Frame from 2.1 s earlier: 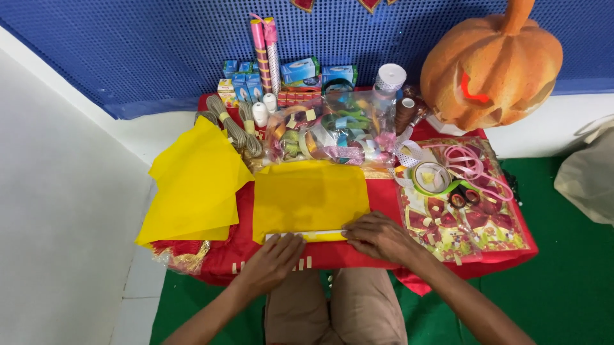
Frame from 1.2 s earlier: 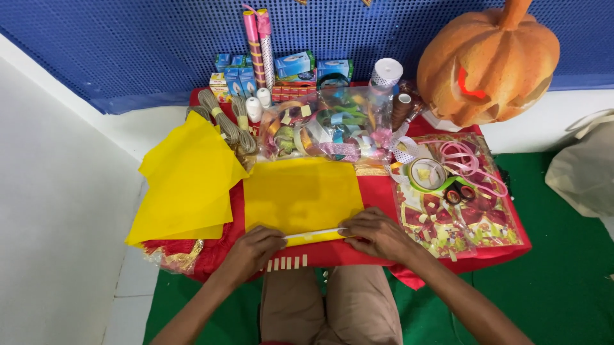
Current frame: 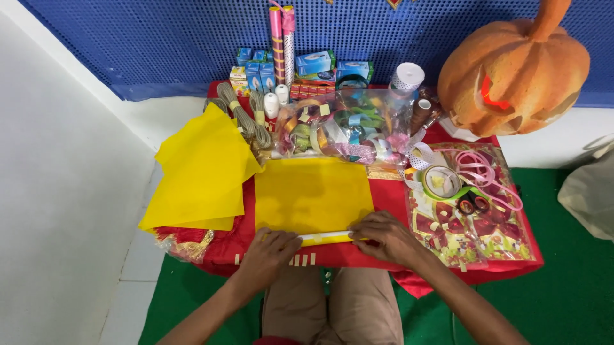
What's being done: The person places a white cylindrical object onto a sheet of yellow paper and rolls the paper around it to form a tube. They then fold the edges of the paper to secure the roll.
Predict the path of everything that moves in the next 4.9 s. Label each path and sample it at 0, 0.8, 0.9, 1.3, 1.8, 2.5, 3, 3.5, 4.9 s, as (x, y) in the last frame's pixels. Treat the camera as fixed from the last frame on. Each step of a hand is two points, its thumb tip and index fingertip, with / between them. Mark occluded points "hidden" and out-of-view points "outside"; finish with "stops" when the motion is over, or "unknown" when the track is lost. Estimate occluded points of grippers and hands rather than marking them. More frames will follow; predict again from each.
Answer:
white cylindrical rod: (318, 236) (314, 236) (308, 237) (305, 241) (311, 239) (303, 240) (309, 237) hidden hidden
left hand: (294, 249)/(300, 243) (296, 239)/(301, 242) (297, 233)/(305, 236) (305, 222)/(325, 222) (303, 237)/(303, 234) (281, 237)/(285, 237) (291, 258)/(301, 241) (287, 248)/(299, 238) (285, 244)/(283, 234)
right hand: (356, 242)/(351, 241) (321, 248)/(318, 241) (321, 246)/(319, 241) (323, 247)/(322, 244) (322, 247)/(321, 244) (324, 246)/(322, 244) (325, 247)/(318, 236) (334, 244)/(325, 233) (350, 233)/(351, 222)

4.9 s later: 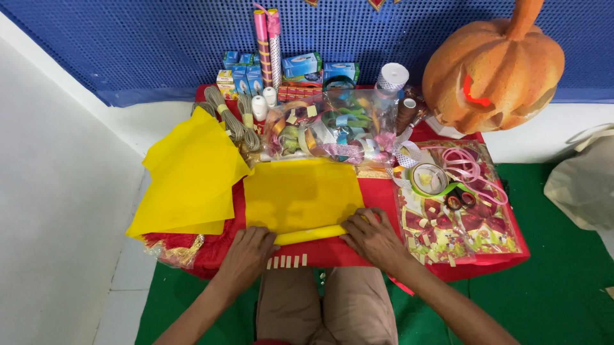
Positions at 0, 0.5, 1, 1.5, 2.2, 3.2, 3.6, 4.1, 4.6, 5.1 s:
left hand: (277, 247)/(275, 237) (276, 243)/(271, 238) (276, 239)/(270, 232) (274, 236)/(267, 236) (275, 231)/(268, 227) (308, 224)/(308, 223) (302, 197)/(316, 196) (317, 207)/(334, 194) stops
right hand: (341, 234)/(342, 223) (341, 232)/(339, 219) (342, 229)/(338, 218) (343, 224)/(347, 221) (345, 220)/(348, 218) (313, 228)/(311, 224) (312, 227)/(309, 225) (304, 236)/(299, 223) stops

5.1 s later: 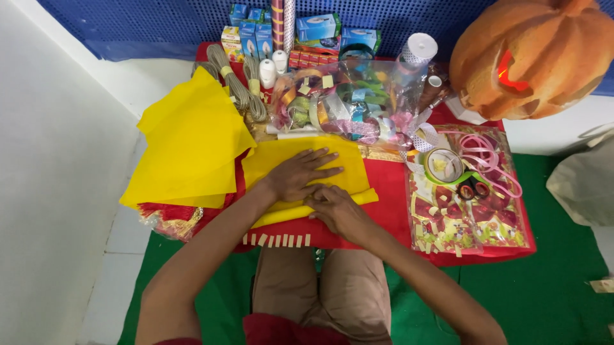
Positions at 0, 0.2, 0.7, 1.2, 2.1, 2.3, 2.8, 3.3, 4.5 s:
yellow paper sheet: (307, 180) (307, 179) (307, 181) (322, 185) (323, 185) (323, 183) (323, 182) (326, 194) (321, 189)
left hand: (325, 187)/(345, 173) (327, 186)/(345, 171) (327, 186)/(344, 171) (341, 195)/(362, 184) (341, 187)/(359, 171) (341, 184)/(359, 169) (341, 183)/(360, 168) (341, 197)/(362, 181) (325, 158)/(330, 156)
right hand: (309, 214)/(301, 203) (312, 213)/(304, 203) (309, 215)/(308, 206) (323, 218)/(320, 211) (322, 217)/(327, 207) (323, 212)/(328, 201) (324, 208)/(325, 199) (325, 221)/(326, 213) (325, 208)/(324, 201)

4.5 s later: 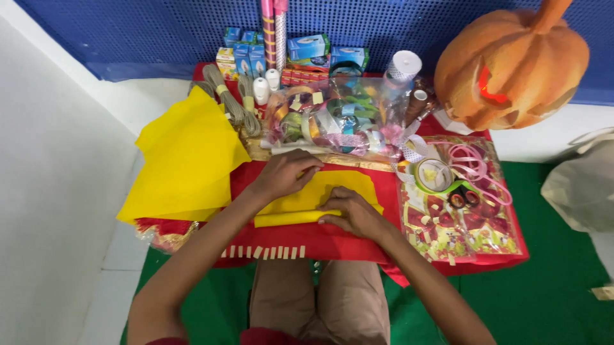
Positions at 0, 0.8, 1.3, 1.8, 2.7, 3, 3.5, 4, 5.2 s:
yellow paper sheet: (315, 200) (318, 195) (318, 194) (316, 188) (312, 187) (311, 187) (312, 185) (312, 186) (333, 230)
left hand: (317, 170)/(322, 168) (316, 215)/(313, 212) (311, 201)/(309, 203) (309, 197)/(308, 195) (309, 178)/(309, 173) (311, 180)/(310, 177) (309, 179)/(311, 178) (308, 192)/(308, 186) (276, 253)/(287, 245)
right hand: (318, 219)/(317, 212) (321, 212)/(326, 213) (321, 210)/(325, 207) (323, 194)/(322, 198) (317, 193)/(315, 187) (317, 191)/(317, 186) (320, 190)/(322, 189) (319, 191)/(323, 189) (352, 233)/(343, 225)

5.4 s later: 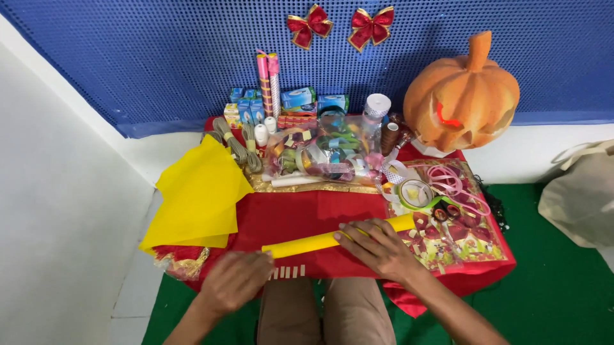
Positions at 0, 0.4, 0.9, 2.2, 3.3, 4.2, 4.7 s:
yellow paper sheet: (328, 240) (317, 261) (308, 254) (315, 259) (315, 267) (293, 253) (294, 262)
left hand: (273, 270)/(272, 262) (323, 256)/(324, 272) (316, 256)/(305, 265) (325, 267)/(323, 259) (324, 277)/(323, 266) (294, 263)/(302, 250) (300, 266)/(303, 253)
right hand: (349, 242)/(339, 234) (329, 265)/(321, 260) (384, 213)/(385, 199) (322, 240)/(316, 240) (306, 281)/(301, 265) (288, 251)/(289, 244) (287, 251)/(292, 250)

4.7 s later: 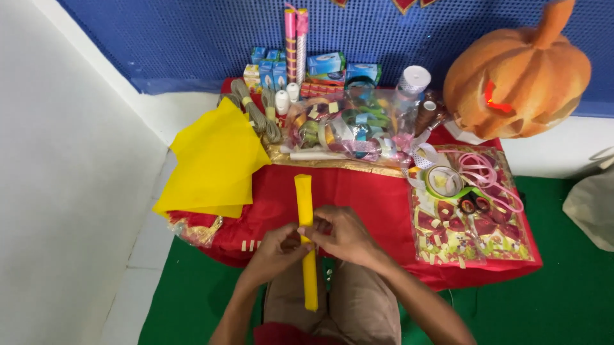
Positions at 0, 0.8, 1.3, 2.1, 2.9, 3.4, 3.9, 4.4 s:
yellow paper sheet: (307, 242) (230, 233) (234, 239) (279, 238) (283, 236) (290, 241) (293, 242) (295, 240)
small strip of masking tape: hidden hidden (281, 251) (287, 249) (291, 246) (293, 244) (299, 244) (304, 243)
left hand: (313, 247)/(316, 233) (239, 232)/(238, 219) (239, 235)/(238, 221) (285, 236)/(286, 226) (288, 234)/(287, 227) (295, 241)/(292, 223) (298, 245)/(294, 224) (301, 246)/(294, 226)
right hand: (301, 230)/(306, 229) (279, 243)/(278, 240) (277, 248)/(278, 245) (291, 247)/(287, 244) (294, 247)/(295, 241) (295, 247)/(301, 243) (301, 246)/(302, 242) (303, 268)/(298, 257)

